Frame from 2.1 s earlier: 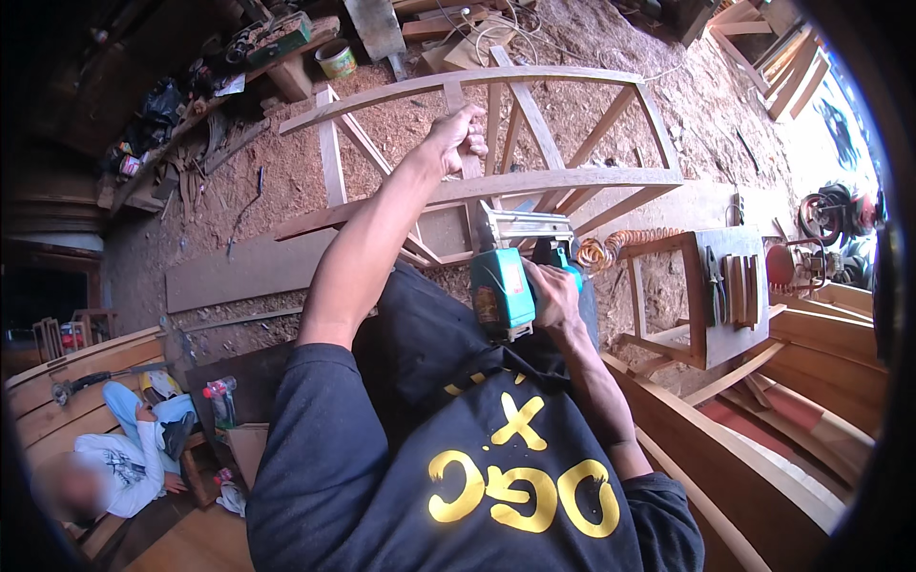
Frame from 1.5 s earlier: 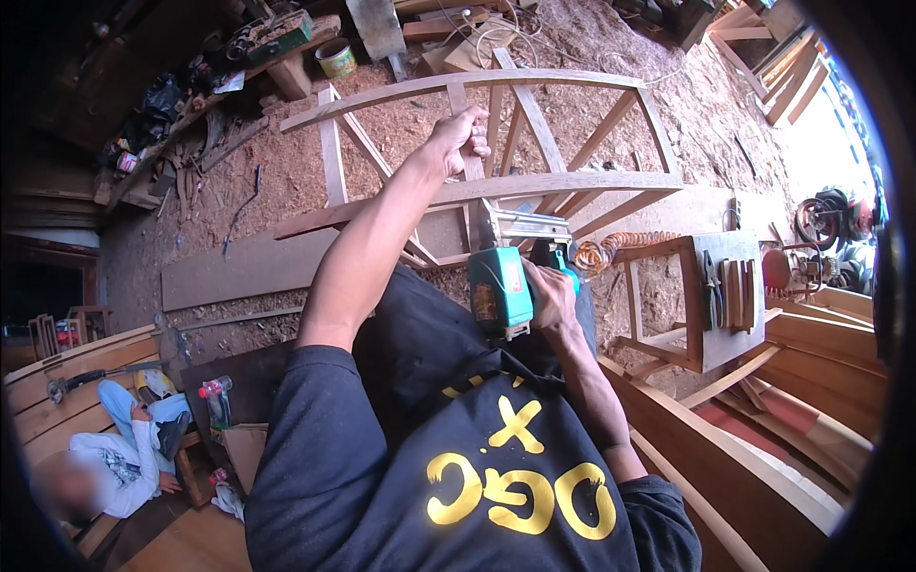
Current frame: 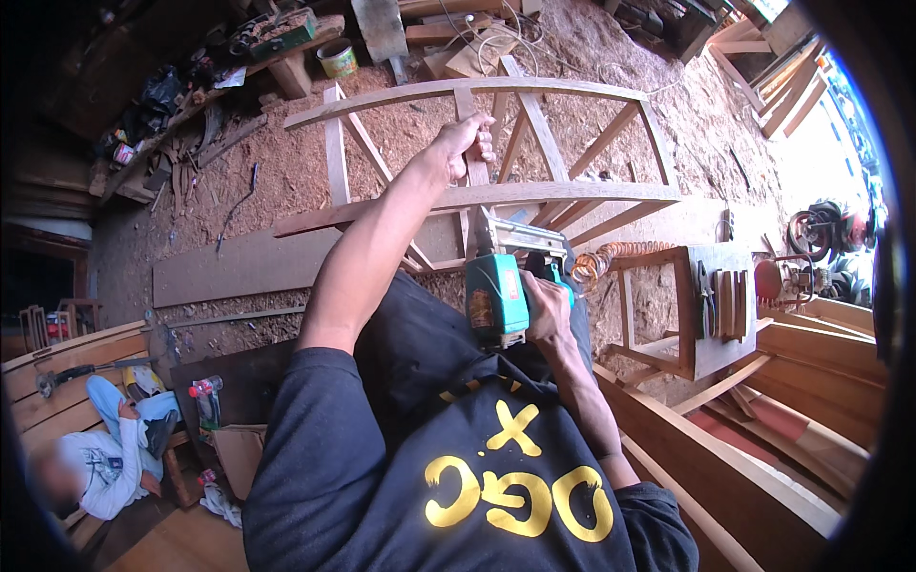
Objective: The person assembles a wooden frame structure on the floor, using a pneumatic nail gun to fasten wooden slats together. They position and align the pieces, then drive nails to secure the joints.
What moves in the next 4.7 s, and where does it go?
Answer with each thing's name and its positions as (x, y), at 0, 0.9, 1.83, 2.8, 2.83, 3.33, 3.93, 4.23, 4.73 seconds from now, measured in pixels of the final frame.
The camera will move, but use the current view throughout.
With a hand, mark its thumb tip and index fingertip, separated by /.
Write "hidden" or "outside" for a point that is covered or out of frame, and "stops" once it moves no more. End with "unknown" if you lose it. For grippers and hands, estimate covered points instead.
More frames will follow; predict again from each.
teal pneumatic nail gun: (507, 286) (553, 315) (584, 338) (582, 346) (581, 348) (581, 344) (586, 344) (597, 352) (695, 315)
short wooden slat: (474, 157) (474, 151) (472, 138) (476, 154) (475, 156) (471, 142) stops
left hand: (493, 118)/(489, 124) (471, 100)/(478, 109) (464, 86)/(472, 91) (467, 93)/(468, 96) (467, 95)/(468, 99) (436, 100)/(449, 113) (428, 129)/(434, 128) (436, 134)/(442, 131) (448, 150)/(444, 158)
right hand: (511, 309)/(514, 268) (551, 333)/(563, 302) (586, 388)/(599, 365) (576, 370)/(589, 347) (575, 369)/(589, 345) (575, 367)/(590, 344) (578, 362)/(594, 341) (590, 369)/(608, 351) (671, 344)/(688, 330)

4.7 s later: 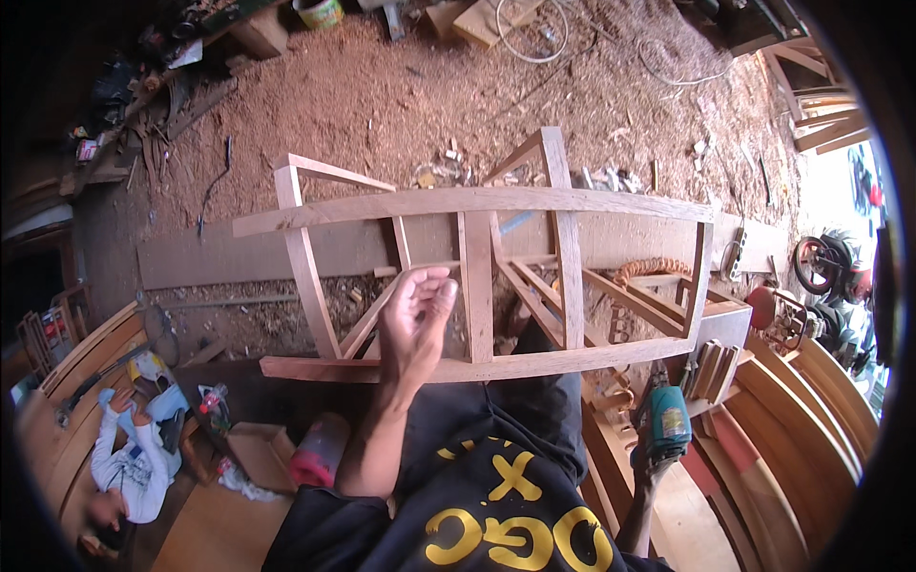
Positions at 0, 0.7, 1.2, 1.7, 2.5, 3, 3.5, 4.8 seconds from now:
teal pneumatic nail gun: (666, 415) (814, 211) (627, 42) (530, 100) (584, 96) (545, 111) (499, 187) (654, 139)
short wooden slat: (478, 286) (484, 286) (487, 290) (489, 294) (487, 300) (485, 293) (507, 297) (527, 281)
left hand: (451, 286)/(445, 278) (505, 281)/(507, 306) (520, 295)/(507, 296) (520, 299)/(504, 318) (412, 274)/(433, 267) (515, 284)/(508, 302) (523, 302)/(511, 290) (534, 296)/(519, 292)
right hand: (635, 434)/(654, 425) (781, 242)/(790, 234) (591, 77)/(602, 65) (544, 100)/(553, 102) (597, 94)/(590, 113) (563, 106)/(557, 124) (537, 194)/(518, 159) (693, 215)/(664, 165)

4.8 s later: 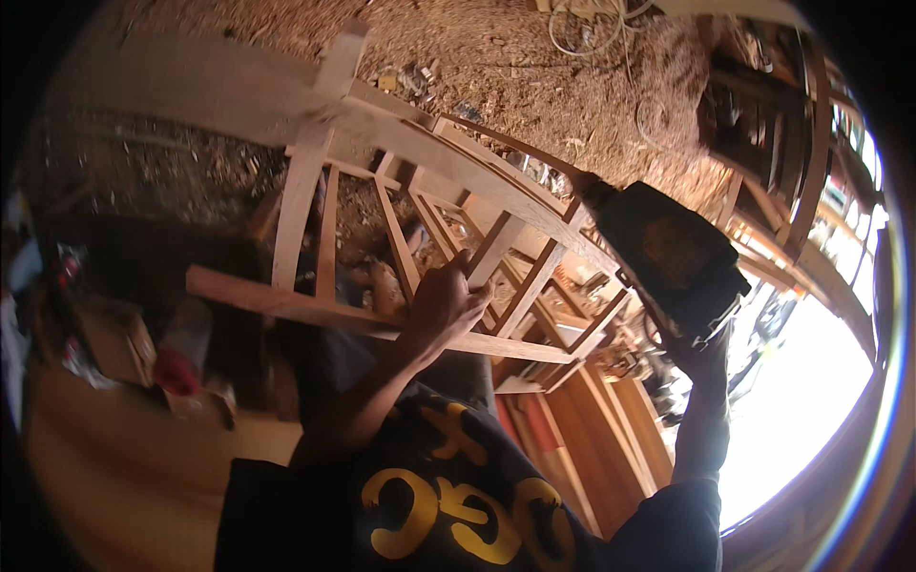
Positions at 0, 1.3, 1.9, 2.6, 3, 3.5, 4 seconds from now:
teal pneumatic nail gun: (666, 257) (648, 181) (604, 144) (595, 148) (596, 153) (594, 152) (587, 146)
short wooden slat: (484, 262) (451, 264) stops
left hand: (491, 281)/(473, 268) (483, 272)/(467, 283) (479, 275)/(461, 287) (477, 277)/(464, 291) stops
right hand: (651, 313)/(662, 281) (657, 189)/(641, 184) (612, 153)/(609, 159) (601, 157)/(595, 162) (603, 161)/(597, 168) (599, 162)/(594, 168) (593, 151)/(588, 161)

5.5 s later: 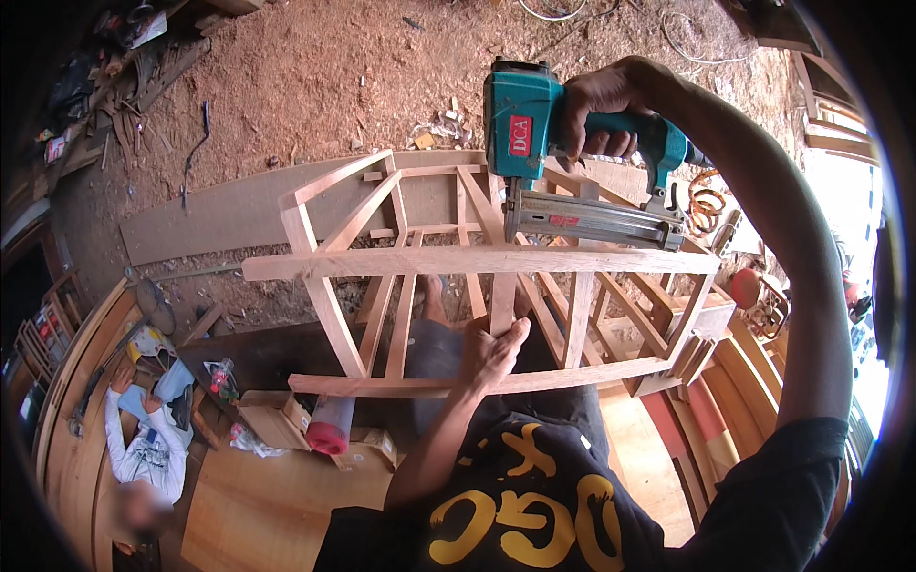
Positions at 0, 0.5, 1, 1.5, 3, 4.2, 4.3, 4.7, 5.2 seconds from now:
teal pneumatic nail gun: (565, 150) (562, 153) (758, 210) (751, 394) (634, 418) (571, 286) (564, 302) (577, 234) (565, 235)
short wooden slat: (502, 315) (502, 315) (495, 317) (483, 307) (497, 330) stops
left hand: (526, 320)/(519, 339) (526, 319)/(518, 337) (502, 281)/(505, 262) (494, 247)/(496, 240) (469, 345)/(471, 339) (472, 353)/(472, 347) (472, 354)/(471, 349) (472, 363)/(468, 356) (470, 370)/(466, 363)
right hand: (571, 157)/(575, 170) (572, 158)/(579, 162) (753, 243)/(774, 211) (736, 392)/(758, 392) (623, 406)/(628, 404) (562, 296)/(571, 285) (560, 279)/(567, 272) (560, 242)/(567, 239) (550, 240)/(557, 237)

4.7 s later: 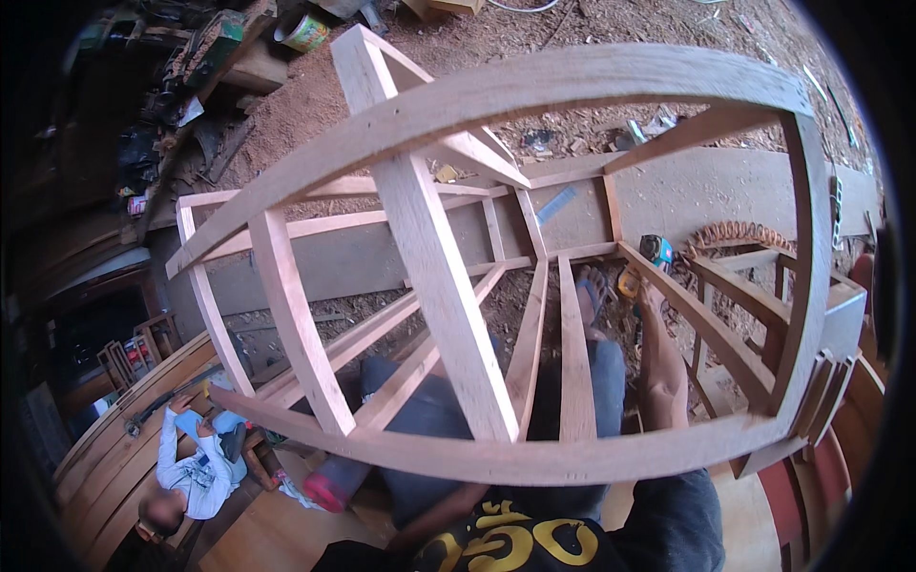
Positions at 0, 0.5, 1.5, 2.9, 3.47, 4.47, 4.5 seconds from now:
teal pneumatic nail gun: (655, 255) (643, 259) (654, 293) stops
short wooden slat: hidden hidden (811, 372) (498, 295) (484, 243) (477, 295) (479, 289)
left hand: (509, 433)/(506, 424) (505, 442)/(502, 434) (494, 396)/(500, 390) (479, 267)/(454, 209) (504, 214)/(458, 180) (519, 301)/(453, 211) (514, 293)/(448, 206)
right hand: (637, 271)/(647, 266) (625, 271)/(636, 266) (803, 393)/(810, 384) (507, 346)/(531, 290) (565, 377)/(548, 337) (487, 393)/(524, 375) (488, 389)/(524, 373)

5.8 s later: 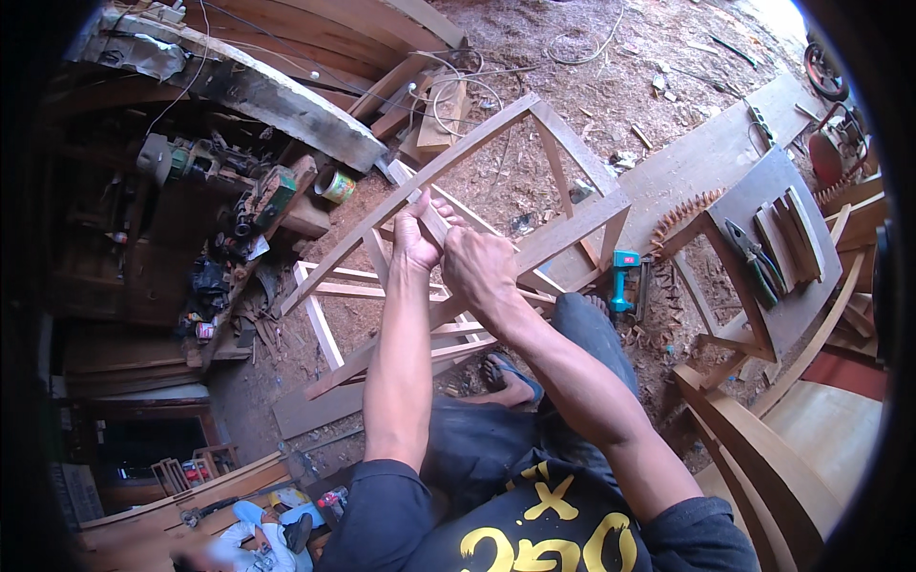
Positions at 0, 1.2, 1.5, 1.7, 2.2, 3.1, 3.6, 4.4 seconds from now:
teal pneumatic nail gun: (627, 280) (627, 280) (627, 280) (623, 272) (626, 267) (700, 282) (708, 335) (720, 362)
short wooden slat: (437, 226) (438, 246) (428, 253) (434, 260) (443, 248) (444, 237) (443, 229) (443, 223)
left hand: (424, 187)/(430, 198) (440, 211)/(436, 206) (432, 211)/(425, 211) (432, 221)/(429, 218) (443, 225)/(442, 218) (451, 235)/(421, 254) (484, 249)/(457, 259) (479, 252)/(461, 252)
right hand: (458, 250)/(463, 252) (551, 338)/(549, 319) (633, 302)/(636, 297) (620, 302)/(624, 300) (619, 295)/(628, 292) (684, 300)/(700, 287) (687, 359)/(699, 348) (701, 393)/(706, 387)

